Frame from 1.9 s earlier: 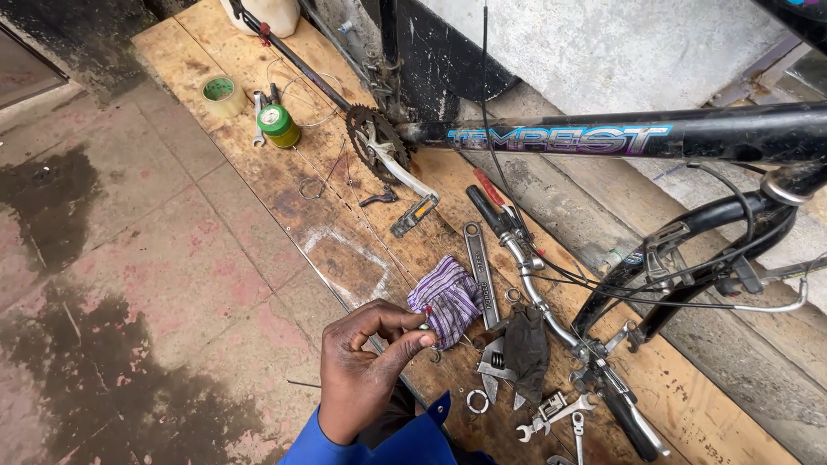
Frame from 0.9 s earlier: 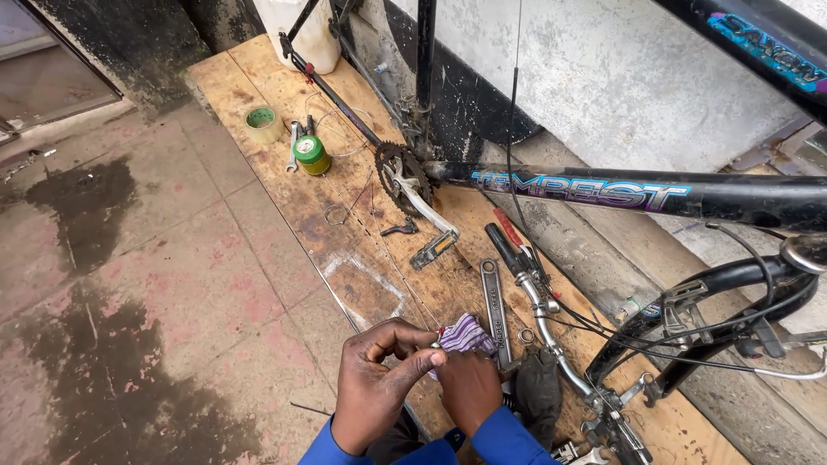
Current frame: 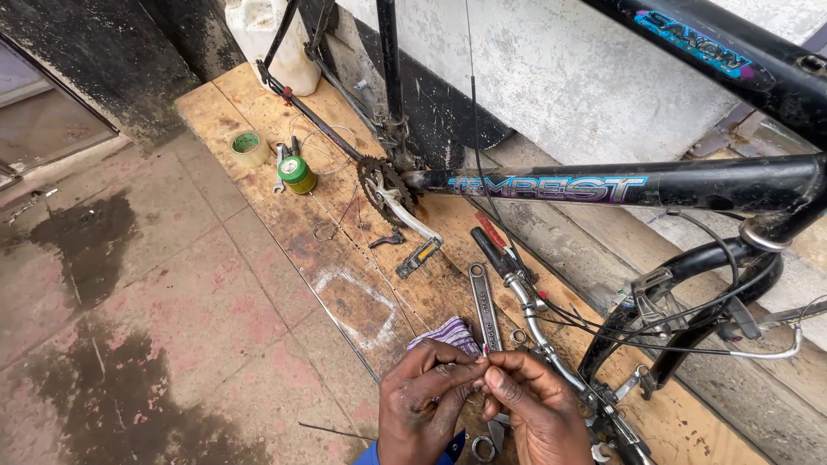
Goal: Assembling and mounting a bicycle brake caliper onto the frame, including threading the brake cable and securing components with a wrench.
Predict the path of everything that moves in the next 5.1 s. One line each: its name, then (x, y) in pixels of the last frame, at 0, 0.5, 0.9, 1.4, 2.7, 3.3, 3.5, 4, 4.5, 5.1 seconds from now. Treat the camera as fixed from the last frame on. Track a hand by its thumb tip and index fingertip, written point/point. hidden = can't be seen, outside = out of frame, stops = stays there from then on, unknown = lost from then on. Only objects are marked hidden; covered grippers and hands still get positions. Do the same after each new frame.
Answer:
small bolt with red-greased tip: (485, 355) (611, 441) (754, 401) (735, 357) (733, 352) (739, 350) stops
left hand: (477, 375)/(487, 364) (501, 390)/(501, 385) (553, 404)/(552, 402) (723, 432)/(707, 399) (604, 440)/(591, 434) (566, 437)/(554, 428) (565, 440)/(554, 430) outside/(595, 455) outside/(598, 454) outside/(602, 459)
right hand: (493, 375)/(484, 360) outside/(627, 458) (763, 419)/(769, 414) (738, 380)/(750, 378) (727, 366)/(742, 372) (742, 364)/(753, 368) (736, 362)/(748, 371) (733, 364)/(750, 364) (739, 362)/(742, 365) (751, 354)/(725, 373)

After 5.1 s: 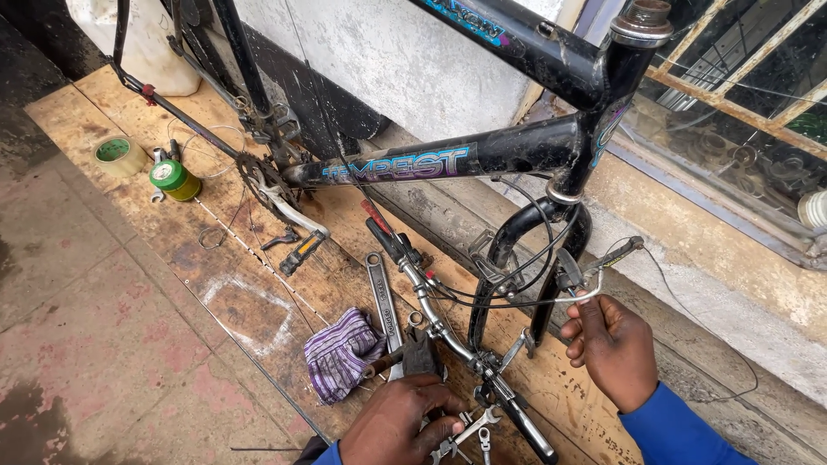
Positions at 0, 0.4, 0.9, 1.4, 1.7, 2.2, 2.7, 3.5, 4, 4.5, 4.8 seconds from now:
left hand: (465, 421)/(460, 416) (481, 417)/(479, 413) (506, 410)/(503, 398) (511, 406)/(510, 395) (503, 406)/(502, 396) (491, 402)/(493, 396) (486, 400)/(489, 395) (431, 383)/(431, 375) (468, 435)/(466, 419) (453, 444)/(446, 440) (472, 451)/(448, 436)
right hand: (584, 298)/(568, 319) (589, 295)/(571, 320) (588, 295)/(568, 317) (589, 299)/(568, 317) (587, 298)/(565, 317) (581, 299)/(553, 315) (578, 306)/(562, 320) (589, 303)/(569, 329) outside outside outside

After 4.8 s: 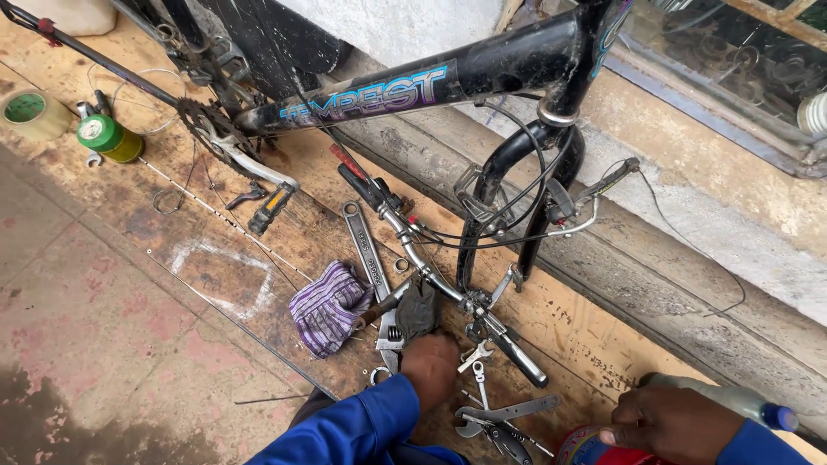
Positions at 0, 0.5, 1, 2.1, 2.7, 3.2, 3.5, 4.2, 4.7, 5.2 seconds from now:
folding hex key multi-tool: hidden (513, 334) (583, 304) (584, 272) (593, 285) stops
left hand: (466, 385)/(442, 374) (514, 339)/(506, 334) (584, 285)/(586, 282) (577, 255)/(594, 260) (592, 255)/(598, 253) (598, 260)/(596, 266) (606, 276)/(597, 273) (595, 260)/(592, 263) (589, 247)/(583, 249) (605, 252)/(595, 257)
right hand: (600, 434)/(636, 445) (552, 382)/(548, 316) (597, 310)/(586, 289) (593, 275)/(602, 254) (623, 283)/(559, 289) (602, 299)/(598, 291) (592, 304)/(576, 321) (594, 286)/(623, 267) (593, 292)/(589, 293) (575, 292)/(621, 280)

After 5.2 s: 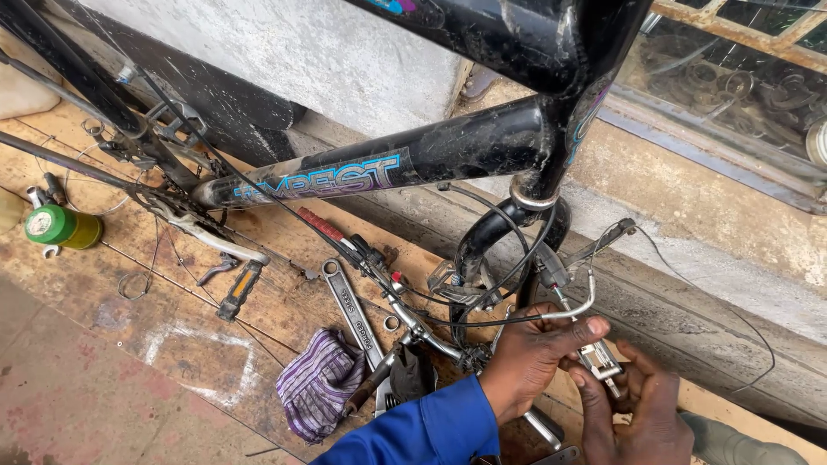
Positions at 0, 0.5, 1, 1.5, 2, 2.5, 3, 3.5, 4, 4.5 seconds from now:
folding hex key multi-tool: (598, 358) (598, 345) (589, 351) (587, 343) (588, 348) (592, 348) (586, 347) (596, 341) (599, 355) (602, 355)
left hand: (602, 323)/(592, 323) (590, 342)/(588, 334) (592, 320)/(584, 323) (549, 295)/(549, 298) (546, 282)/(542, 287) (548, 282)/(538, 234) (519, 323)/(551, 287) (532, 295)/(543, 263) (583, 324)/(592, 332) (602, 324)/(574, 331)
right hand: (575, 369)/(625, 346) (622, 351)/(591, 333) (588, 356)/(599, 323) (604, 357)/(602, 324) (581, 365)/(599, 318) (585, 358)/(596, 323) (604, 335)/(549, 348) (620, 325)/(560, 336) (582, 360)/(616, 343) (599, 367)/(608, 352)

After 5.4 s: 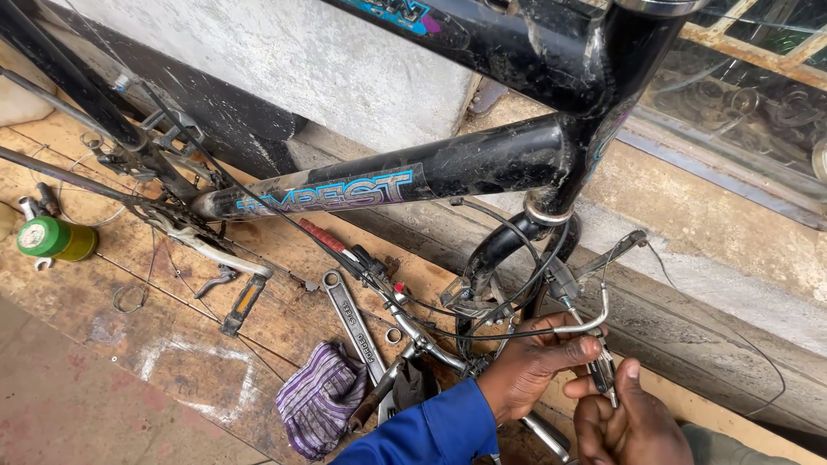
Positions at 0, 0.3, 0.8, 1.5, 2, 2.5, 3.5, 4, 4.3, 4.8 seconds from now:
left hand: (596, 348)/(595, 335) (606, 333)/(603, 332) (612, 338)/(595, 338) (612, 331)/(596, 337) (590, 345)/(609, 331) (587, 341)/(604, 322) (607, 334)/(599, 335) (587, 348)/(603, 323) (610, 330)/(570, 344) (587, 347)/(572, 325)
right hand: (634, 360)/(566, 391) (610, 376)/(623, 364) (589, 388)/(626, 354) (598, 396)/(644, 358) (619, 367)/(586, 419) (633, 366)/(626, 366) (623, 381)/(630, 358) (628, 356)/(582, 369) (605, 384)/(646, 350) (630, 357)/(612, 409)

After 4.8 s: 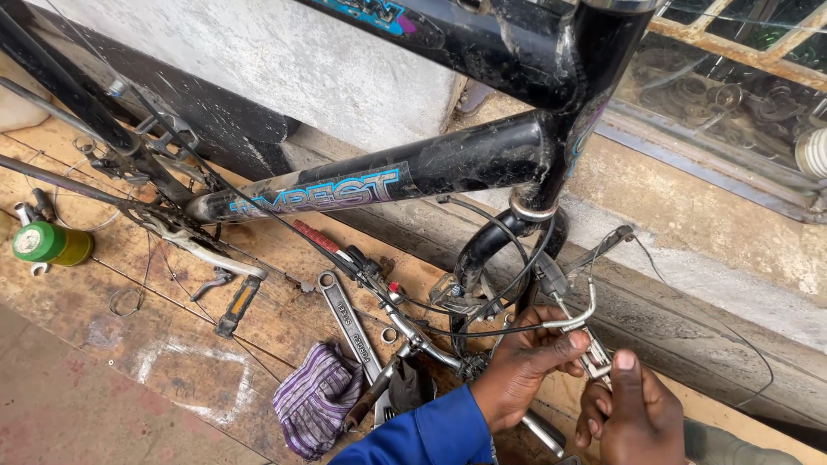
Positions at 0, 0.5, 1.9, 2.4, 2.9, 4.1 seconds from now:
left hand: (581, 342)/(567, 321) (603, 326)/(563, 332) (610, 325)/(585, 327) (585, 311)/(575, 326) (587, 330)/(577, 324) (573, 330)/(565, 324)
right hand: (625, 352)/(607, 403) (579, 366)/(606, 345) (586, 371)/(633, 338) (581, 367)/(608, 335) (590, 374)/(592, 372) (625, 348)/(571, 364)

